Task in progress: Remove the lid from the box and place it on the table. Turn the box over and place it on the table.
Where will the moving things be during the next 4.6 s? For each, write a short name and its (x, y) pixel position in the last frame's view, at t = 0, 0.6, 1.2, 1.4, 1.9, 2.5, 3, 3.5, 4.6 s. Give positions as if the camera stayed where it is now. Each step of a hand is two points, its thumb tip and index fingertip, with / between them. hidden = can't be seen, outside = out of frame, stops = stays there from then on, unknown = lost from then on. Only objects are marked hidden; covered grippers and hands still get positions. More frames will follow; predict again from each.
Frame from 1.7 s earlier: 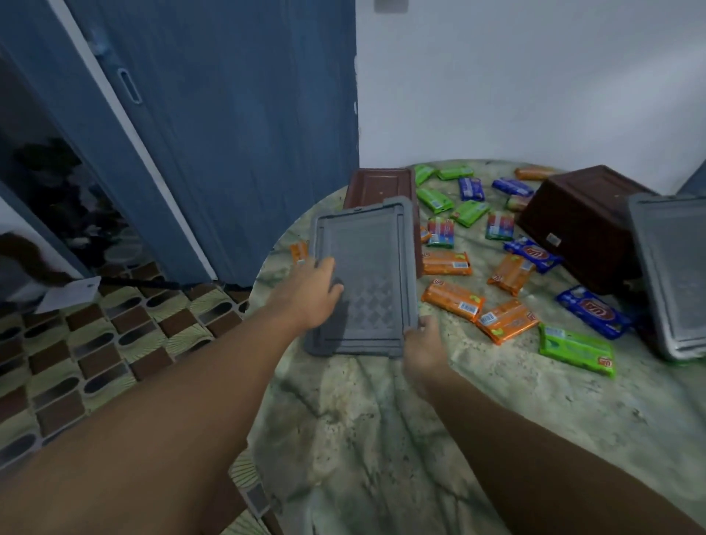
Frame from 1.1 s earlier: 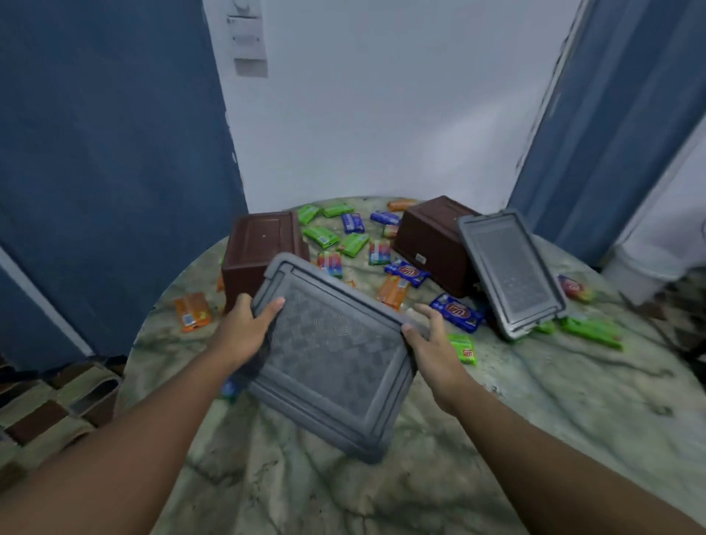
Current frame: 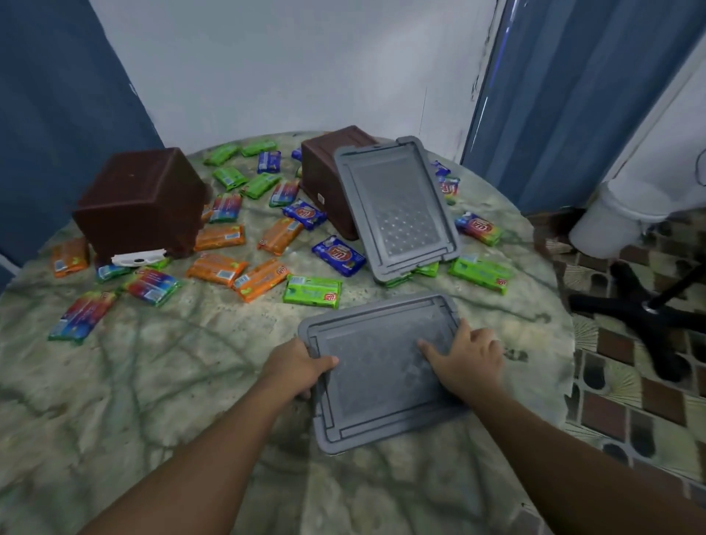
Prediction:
gray plastic lid: (392, 370) (432, 367) (420, 347) stops
brown plastic box: (143, 204) (143, 204) (143, 204) (143, 204) (143, 204) (135, 206) (138, 205) (98, 158) (75, 270)
left hand: (336, 357)/(313, 368) (370, 346)/(343, 362) (100, 333)/(84, 353) (7, 316)/outside (17, 250)/(9, 273) (76, 192)/(90, 207) (89, 189)/(107, 201) (25, 204)/(21, 175) (36, 194)/(19, 165)
right hand: (420, 340)/(465, 325) (451, 336)/(487, 309) (214, 314)/(231, 298) (139, 300)/(155, 293) (137, 259)/(140, 261) (156, 180)/(163, 190) (144, 174)/(161, 194) (161, 186)/(133, 187) (104, 227)/(90, 204)

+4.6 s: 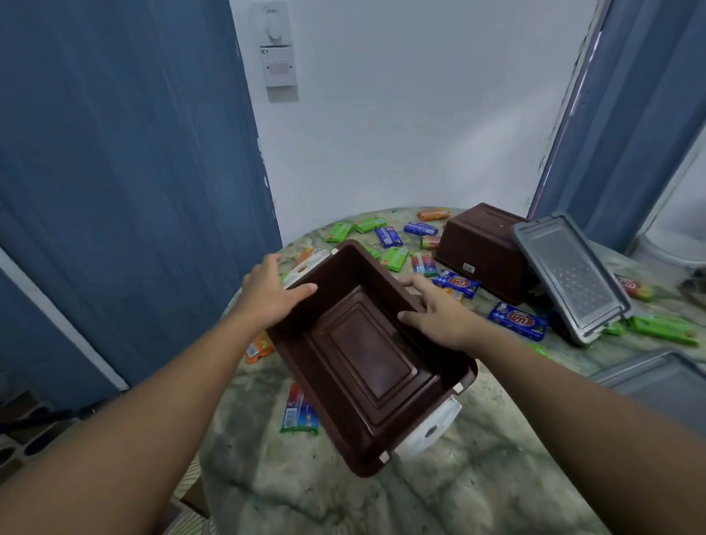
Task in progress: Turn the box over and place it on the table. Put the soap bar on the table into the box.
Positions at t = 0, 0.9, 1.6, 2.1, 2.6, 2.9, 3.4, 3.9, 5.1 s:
brown plastic box: (370, 355) (402, 394) (425, 455) (372, 471) (344, 466) stops
rainbow soap bar: (299, 410) (299, 410) (299, 410) (299, 410) (299, 410) (299, 410) (318, 382) (299, 337) (331, 469)
rainbow soap bar: (354, 363) (354, 363) (354, 363) (354, 363) (354, 363) (354, 363) (336, 363) (329, 329) (361, 456)
left hand: (315, 285)/(281, 259) (321, 365)/(302, 345) (353, 416)/(317, 362) (311, 403)/(302, 397) (308, 360)/(302, 363) (313, 372)/(293, 365) (310, 395)/(299, 390) (315, 354)/(280, 325) (332, 503)/(322, 441)
right hand: (400, 312)/(390, 291) (458, 336)/(472, 335) (471, 388)/(493, 375) (418, 388)/(435, 378) (369, 337)/(373, 343) (339, 352)/(357, 355) (347, 374)/(348, 339) (326, 351)/(346, 316) (369, 462)/(355, 425)

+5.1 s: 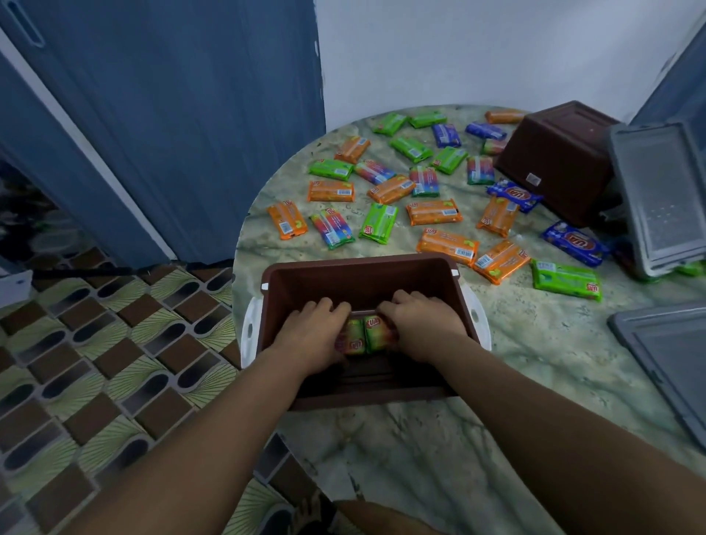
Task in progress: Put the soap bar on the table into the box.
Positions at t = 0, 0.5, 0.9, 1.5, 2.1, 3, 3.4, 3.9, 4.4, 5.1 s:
rainbow soap bar: (350, 336) (355, 325) (355, 323) (350, 325) (358, 322) (347, 325) (355, 346) (350, 344) (355, 324) (359, 322)
left hand: (347, 363)/(345, 313) (348, 329)/(353, 316) (341, 317)/(354, 298) (331, 328)/(340, 309) (354, 329)/(354, 309) (349, 299)/(337, 291) (329, 336)/(352, 308) (334, 349)/(344, 309) (339, 332)/(348, 302) (341, 322)/(352, 299)
right hand: (387, 338)/(379, 306) (385, 335)/(382, 306) (382, 335)/(381, 299) (391, 331)/(384, 297) (389, 336)/(391, 304) (392, 335)/(396, 301) (392, 333)/(395, 303) (394, 335)/(397, 302) (391, 323)/(392, 302) (386, 333)/(375, 300)

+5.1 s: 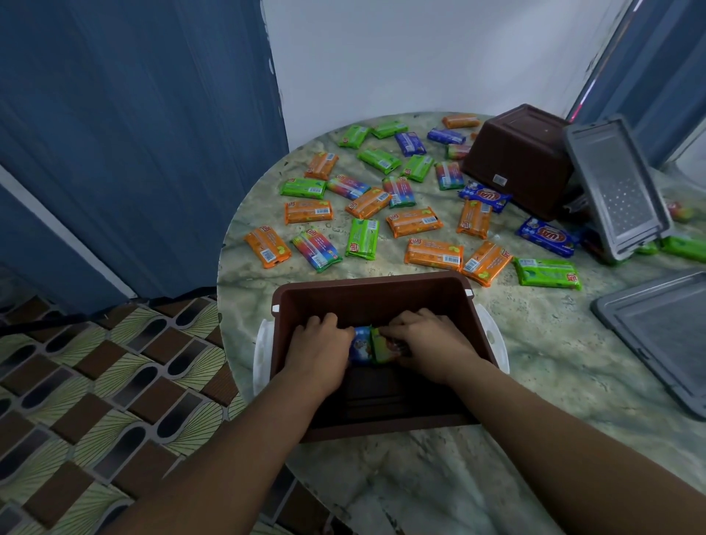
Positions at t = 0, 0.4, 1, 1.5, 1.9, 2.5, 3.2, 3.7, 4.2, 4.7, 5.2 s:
brown plastic box: (378, 355) (378, 355) (383, 358) (334, 335) (319, 312) (319, 312) (310, 309) stops
rainbow soap bar: (360, 344) (359, 343) (295, 303) stops
rainbow soap bar: (386, 345) (387, 343) (346, 304) stops
rainbow soap bar: (317, 249) (317, 249) (317, 249) (317, 249) (317, 249) (317, 249) (317, 249) (315, 243) (341, 200) (342, 313) (344, 318)
orange soap bar: (268, 246) (268, 246) (268, 246) (268, 246) (268, 246) (268, 246) (268, 246) (277, 236) (267, 173) (305, 314) (304, 318)
left hand: (347, 349)/(354, 323) (348, 352)/(355, 328) (338, 297)/(329, 274) (293, 279)/(287, 264) (284, 262)/(278, 248) (287, 263)/(284, 241) (264, 239)/(277, 229) (272, 255)/(282, 226) (286, 188)/(263, 173) (300, 339)/(305, 298) (305, 303)/(313, 292)
right hand: (394, 354)/(376, 321) (392, 356)/(379, 322) (404, 296)/(399, 266) (362, 270)/(356, 253) (351, 255)/(348, 240) (346, 259)/(350, 244) (303, 244)/(322, 229) (297, 254)/(330, 228) (315, 216)/(346, 192) (347, 331)/(343, 288) (349, 335)/(341, 289)

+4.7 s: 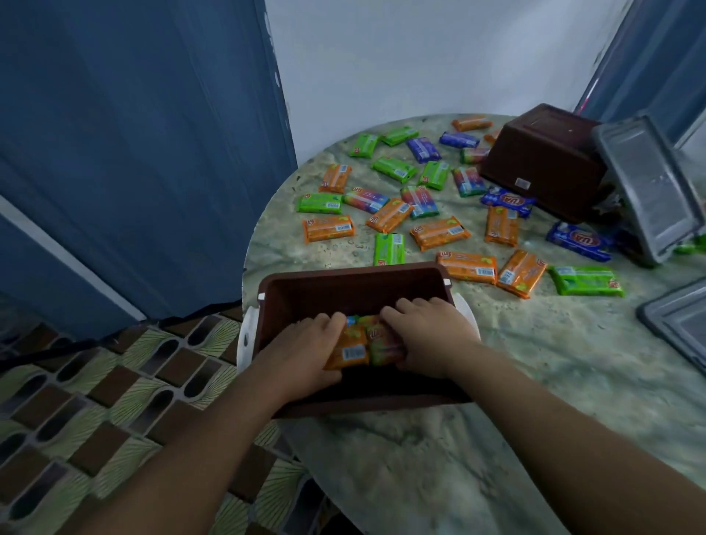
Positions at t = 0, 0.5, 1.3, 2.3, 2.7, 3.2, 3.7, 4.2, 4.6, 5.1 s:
brown plastic box: (359, 340) (359, 340) (359, 340) (359, 340) (359, 340) (359, 340) (359, 340) (363, 345) (349, 328) (339, 312)
rainbow soap bar: (382, 340) (383, 345) (383, 351) (386, 365) (380, 366) (381, 365) (381, 364) (376, 354) stops
orange soap bar: (349, 347) (346, 351) (344, 366) (343, 368) (344, 368) (345, 367) (344, 368) (310, 325) stops
left hand: (344, 374)/(345, 328) (345, 333)/(349, 319) (333, 385)/(341, 334) (332, 386)/(341, 336) (331, 388)/(343, 334) (331, 388)/(343, 334) (332, 381)/(344, 336) (312, 298)/(302, 264) (306, 267)/(311, 252) (321, 256)/(317, 237)
right hand: (392, 361)/(382, 314) (393, 365)/(380, 315) (393, 369)/(377, 319) (387, 357)/(375, 338) (395, 382)/(371, 341) (394, 385)/(374, 334) (392, 384)/(368, 331) (389, 291)/(388, 255) (393, 279)/(399, 260) (395, 273)/(404, 255)

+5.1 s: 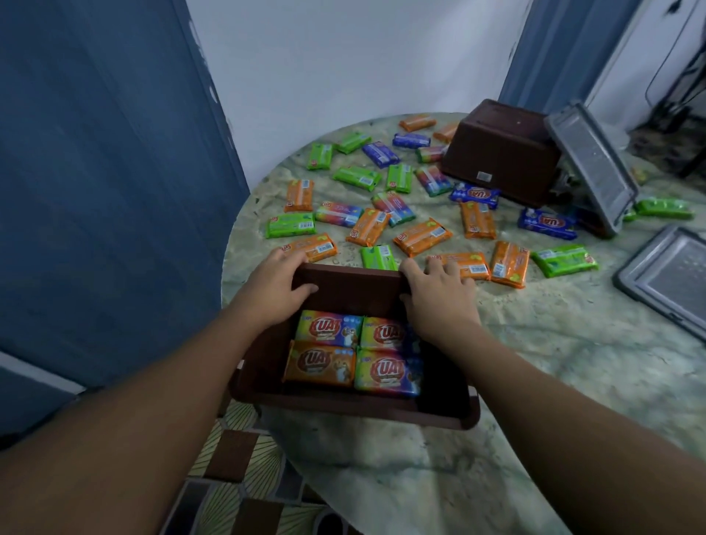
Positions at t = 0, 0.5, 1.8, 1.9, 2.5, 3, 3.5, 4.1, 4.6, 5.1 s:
orange soap bar: (312, 248) (312, 248) (326, 247) (329, 235) (336, 273) (345, 320) (339, 313) (338, 322) stops
green soap bar: (378, 258) (378, 258) (374, 255) (374, 241) (390, 253) (384, 325) (384, 330) (383, 331) (383, 320) (388, 328)
left hand: (317, 286)/(308, 265) (321, 289)/(313, 262) (324, 266)/(311, 235) (333, 252)/(313, 223) (336, 299)/(329, 251) (343, 336)/(357, 294) (345, 293)/(346, 293) (333, 318)/(342, 307) (330, 335)/(338, 322) (331, 334)/(339, 318)
right hand: (404, 291)/(409, 269) (397, 291)/(409, 275) (364, 273)/(396, 251) (358, 260)/(398, 237) (368, 270)/(400, 233) (378, 346)/(381, 297) (379, 348)/(384, 300) (374, 350)/(381, 308) (375, 330)/(383, 320) (382, 307)/(372, 299)

